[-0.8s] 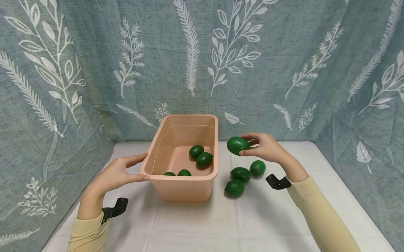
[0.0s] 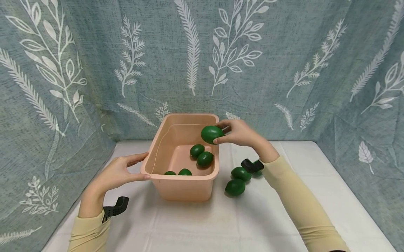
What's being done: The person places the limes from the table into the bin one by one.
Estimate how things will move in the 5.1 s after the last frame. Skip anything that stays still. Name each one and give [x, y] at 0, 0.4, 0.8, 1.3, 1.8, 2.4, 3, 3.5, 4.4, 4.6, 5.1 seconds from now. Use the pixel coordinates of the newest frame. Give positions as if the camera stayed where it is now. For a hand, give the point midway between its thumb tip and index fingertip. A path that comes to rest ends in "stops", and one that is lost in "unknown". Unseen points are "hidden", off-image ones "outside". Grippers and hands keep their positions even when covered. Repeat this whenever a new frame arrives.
green lime: [212, 134] [195, 133] [182, 140] [185, 146] stops
right hand: [204, 134] [189, 133] [177, 135] [193, 131] [219, 134] [240, 144] [248, 152] [248, 160] [250, 164] stops

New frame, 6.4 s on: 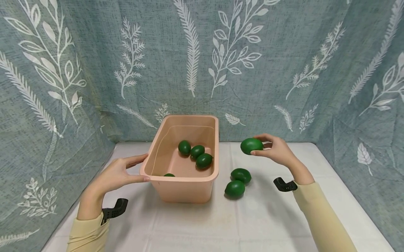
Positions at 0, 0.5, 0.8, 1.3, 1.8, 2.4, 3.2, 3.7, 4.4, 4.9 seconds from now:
green lime: [252, 146] [238, 137] [228, 133] [212, 131] [193, 134] [188, 159] stops
right hand: [243, 144] [229, 135] [219, 132] [203, 130] [186, 132] [194, 132] [224, 144] [232, 157] [233, 168] [233, 170]

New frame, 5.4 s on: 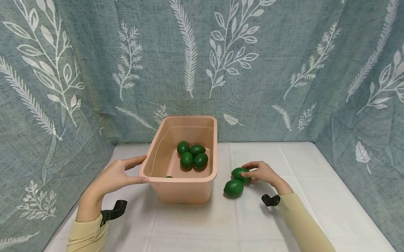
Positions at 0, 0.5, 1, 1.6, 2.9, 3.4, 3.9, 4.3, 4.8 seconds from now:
green lime: [241, 175] [244, 172] [245, 160] [236, 146] [184, 137] [187, 174] stops
right hand: [233, 169] [235, 166] [236, 155] [228, 142] [179, 131] [188, 133] [210, 142] [221, 154] [227, 170]

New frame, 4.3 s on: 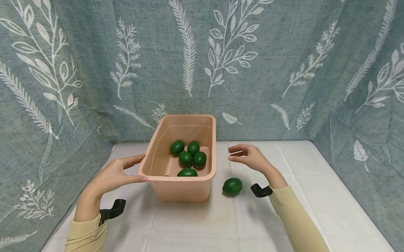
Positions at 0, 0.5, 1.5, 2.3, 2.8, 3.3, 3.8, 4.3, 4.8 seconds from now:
green lime: [232, 186] [232, 186] [232, 186] [233, 172] [232, 156] [225, 143] [211, 135] [195, 133] [176, 145]
right hand: [220, 153] [226, 168] [224, 182] [226, 169] [225, 153] [218, 141] [205, 133] [188, 131] [175, 132]

